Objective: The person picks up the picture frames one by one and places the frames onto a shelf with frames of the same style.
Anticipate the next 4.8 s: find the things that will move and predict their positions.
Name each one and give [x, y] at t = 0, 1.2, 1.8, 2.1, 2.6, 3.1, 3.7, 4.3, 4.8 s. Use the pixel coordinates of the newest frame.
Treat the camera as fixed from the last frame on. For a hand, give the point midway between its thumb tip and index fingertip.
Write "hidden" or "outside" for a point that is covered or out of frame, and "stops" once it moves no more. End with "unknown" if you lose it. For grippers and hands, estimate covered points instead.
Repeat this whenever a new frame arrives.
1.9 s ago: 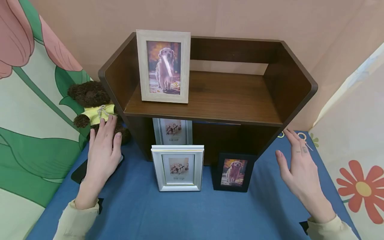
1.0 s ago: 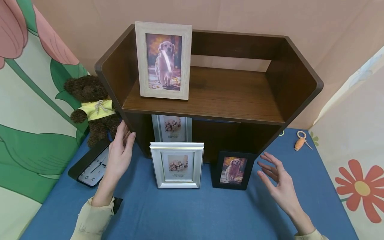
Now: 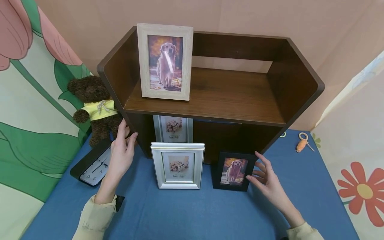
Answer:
right hand: [250, 165] [248, 164] [249, 165] [249, 166] [249, 166] [250, 167] [253, 168] [256, 167] [259, 167]

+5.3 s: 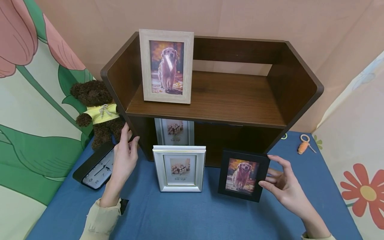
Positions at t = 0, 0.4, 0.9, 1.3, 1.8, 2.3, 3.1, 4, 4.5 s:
black picture frame with dog photo: [242, 176] [243, 176] [244, 176] [244, 176] [243, 175] [245, 174] [245, 172] [246, 170] [247, 165]
right hand: [262, 168] [263, 169] [265, 169] [265, 169] [266, 167] [268, 167] [269, 165] [271, 162] [273, 156]

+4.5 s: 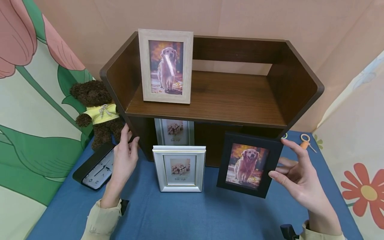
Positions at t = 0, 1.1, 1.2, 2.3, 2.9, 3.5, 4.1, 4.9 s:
black picture frame with dog photo: [247, 165] [250, 154] [251, 152] [252, 141] [253, 133] [256, 122] [258, 112] [253, 91]
right hand: [274, 156] [281, 143] [281, 141] [284, 130] [287, 122] [292, 111] [295, 102] [288, 76]

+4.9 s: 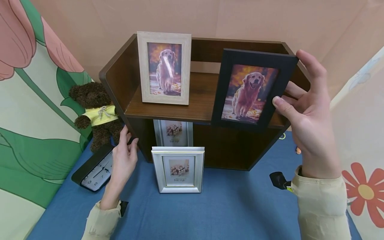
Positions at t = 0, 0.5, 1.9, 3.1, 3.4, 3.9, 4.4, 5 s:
black picture frame with dog photo: [250, 91] [246, 83] [241, 75] stops
right hand: [284, 76] [278, 68] [271, 58] [267, 61] [267, 63] [273, 76] [273, 93] [268, 115]

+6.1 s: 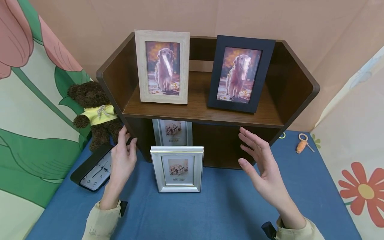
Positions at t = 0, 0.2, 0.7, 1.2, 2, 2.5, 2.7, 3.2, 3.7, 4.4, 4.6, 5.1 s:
right hand: [240, 146] [237, 149] [225, 159] [212, 168] [199, 173] [196, 174] [195, 174] [193, 173] [194, 172] [195, 171] [197, 171] [201, 169]

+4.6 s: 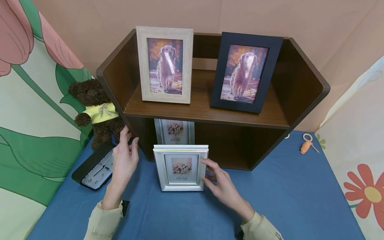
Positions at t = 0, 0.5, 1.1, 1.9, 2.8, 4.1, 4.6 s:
silver picture frame with flower print: [181, 168] [185, 167] [193, 163] [206, 153] [221, 141] [223, 135] [222, 136]
right hand: [199, 171] [204, 169] [211, 165] [223, 155] [238, 142] [240, 133] [239, 134]

